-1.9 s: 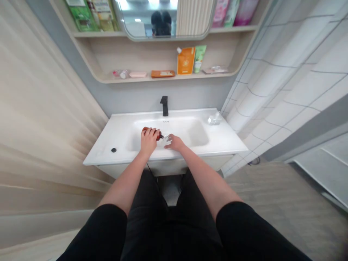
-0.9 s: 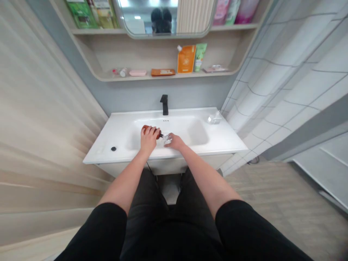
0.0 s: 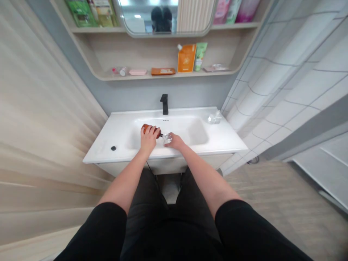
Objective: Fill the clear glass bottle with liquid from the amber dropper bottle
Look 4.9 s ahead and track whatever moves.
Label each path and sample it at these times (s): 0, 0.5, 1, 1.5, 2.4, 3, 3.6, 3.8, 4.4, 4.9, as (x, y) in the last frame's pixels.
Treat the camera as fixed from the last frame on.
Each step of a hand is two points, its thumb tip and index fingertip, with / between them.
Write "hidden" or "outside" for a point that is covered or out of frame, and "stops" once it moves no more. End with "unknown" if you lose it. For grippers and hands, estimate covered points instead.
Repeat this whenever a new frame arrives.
amber bottle: (152, 131) (152, 131) (152, 130) (151, 130) (151, 129) (152, 129) (152, 129) (152, 129) (152, 128) (155, 124)

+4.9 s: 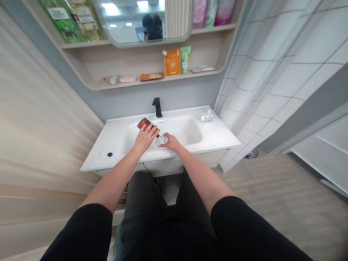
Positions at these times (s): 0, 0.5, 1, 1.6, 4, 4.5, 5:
amber bottle: (148, 128) (151, 125) (140, 143) (138, 144) (94, 143) stops
clear square glass bottle: (161, 141) (161, 140) (162, 139) (193, 129) (201, 139) (174, 173) (170, 178)
white pump top with tube: (98, 156) (98, 156) (98, 156) (98, 156) (111, 149) (158, 156) (168, 167)
left hand: (153, 136)/(160, 131) (154, 134)/(162, 131) (146, 142)/(139, 136) (146, 143)/(138, 137) (112, 148)/(112, 147) (162, 158)/(160, 154) (171, 174)/(175, 168)
right hand: (159, 147)/(162, 137) (158, 146)/(162, 136) (159, 145)/(164, 136) (191, 131)/(199, 126) (196, 146)/(203, 136) (171, 185)/(174, 163) (166, 191)/(168, 165)

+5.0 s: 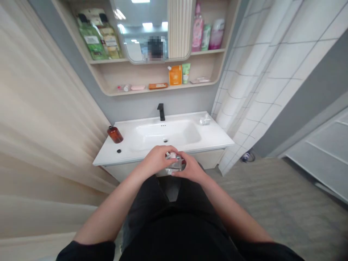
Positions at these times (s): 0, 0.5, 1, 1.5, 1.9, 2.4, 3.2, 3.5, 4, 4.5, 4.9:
clear square glass bottle: (174, 165) (174, 166) (176, 167) (176, 167) (176, 166) (176, 165) (177, 164) (177, 165) (177, 166) (178, 163) (207, 133)
white pump top with tube: (172, 155) (172, 157) (173, 159) (172, 159) (173, 158) (174, 156) (175, 158) (175, 158) (176, 158) (177, 155) (208, 129)
left hand: (175, 159)/(179, 155) (174, 160)/(178, 152) (175, 162)/(181, 154) (174, 162)/(177, 156) (174, 162)/(180, 152) (171, 161)/(181, 150) (175, 164)/(178, 145) (177, 164)/(178, 148) (178, 164)/(176, 152) (181, 160)/(179, 150) (152, 145)/(149, 142)
right hand: (171, 175)/(173, 155) (172, 176)/(172, 155) (173, 178)/(172, 156) (173, 177)/(173, 157) (174, 176)/(174, 156) (174, 175)/(174, 154) (175, 176)/(175, 155) (175, 176)/(175, 155) (175, 176)/(176, 155) (176, 173)/(176, 154) (200, 136)/(210, 132)

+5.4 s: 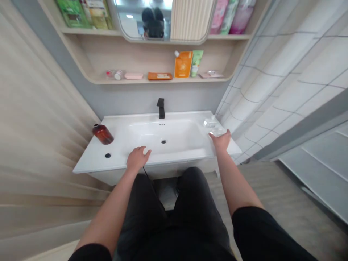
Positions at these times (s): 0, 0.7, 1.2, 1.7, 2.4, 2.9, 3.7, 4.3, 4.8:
amber bottle: (103, 134) (109, 132) (169, 145) (174, 144) (173, 147) (173, 148) (173, 148) (174, 145) (228, 138)
small black cap: (108, 155) (108, 155) (108, 155) (108, 153) (172, 137) (173, 139) (173, 140) (174, 136) (234, 132)
left hand: (150, 150)/(147, 148) (115, 129)/(100, 126) (169, 148)/(162, 136) (111, 155)/(111, 154) (173, 137)/(171, 136) (174, 139)/(176, 133) (173, 140)/(171, 129) (163, 142)/(161, 137) (154, 150)/(151, 152)
right hand: (212, 133)/(226, 130) (180, 147)/(182, 143) (165, 153)/(166, 138) (170, 151)/(172, 138) (170, 155)/(169, 140) (170, 155)/(169, 140) (170, 156)/(169, 141) (170, 151)/(172, 137) (219, 140)/(231, 134)

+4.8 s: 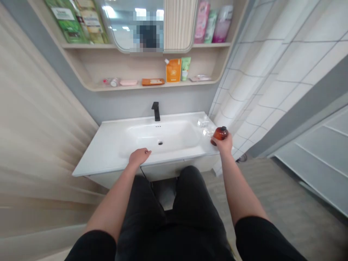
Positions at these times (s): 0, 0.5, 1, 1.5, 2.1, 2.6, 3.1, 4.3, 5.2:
amber bottle: (219, 136) (219, 136) (219, 136) (183, 149) (169, 164) (171, 160) (215, 138) (219, 136) (219, 136)
clear square glass bottle: (209, 132) (209, 132) (209, 132) (209, 132) (209, 132) (209, 132) (209, 132) hidden (157, 162)
white pump top with tube: (212, 127) (212, 127) (212, 127) (212, 127) (212, 127) (212, 127) (212, 127) hidden (157, 156)
small black cap: (224, 129) (225, 128) (225, 128) (180, 139) hidden hidden (107, 152) stops
left hand: (150, 151)/(148, 153) (149, 151)/(148, 153) (149, 151)/(148, 154) (156, 143)/(157, 137) (166, 149)/(164, 154) (165, 151)/(168, 152) (112, 150)/(110, 150) (113, 151)/(108, 149) (161, 170)/(154, 152)
right hand: (212, 137)/(222, 132) (209, 149)/(212, 149) (214, 141)/(230, 140) (180, 156)/(181, 143) (172, 174)/(165, 157) (174, 172)/(169, 154) (209, 140)/(220, 134) unknown

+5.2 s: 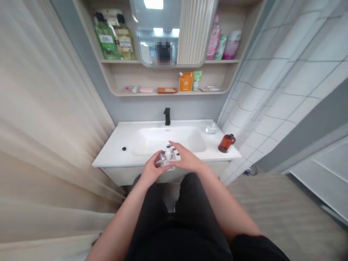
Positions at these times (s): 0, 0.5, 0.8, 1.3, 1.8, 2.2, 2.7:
clear square glass bottle: (167, 159) (177, 177) (178, 174) (176, 176) (177, 175) stops
white pump top with tube: (168, 154) (175, 168) (175, 167) (174, 170) (175, 168) (175, 163) (174, 158)
left hand: (170, 166)/(165, 151) (173, 170)/(178, 162) (181, 171)/(175, 164) (180, 177)/(177, 154) (179, 174)/(177, 159) (177, 167)/(174, 157) (176, 160)/(177, 151)
right hand: (168, 163)/(165, 144) (173, 184)/(172, 163) (172, 184)/(173, 161) (170, 187)/(171, 165) (171, 184)/(172, 163) (172, 182)/(174, 164) (172, 181)/(175, 164)

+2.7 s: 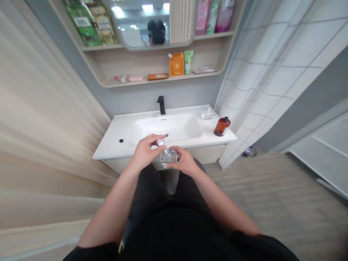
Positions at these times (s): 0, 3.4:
clear square glass bottle: (169, 157) (158, 151)
white pump top with tube: (161, 144) (205, 136)
left hand: (166, 146)/(167, 137) (162, 158)/(156, 145)
right hand: (166, 166)/(169, 150) (198, 133)/(201, 131)

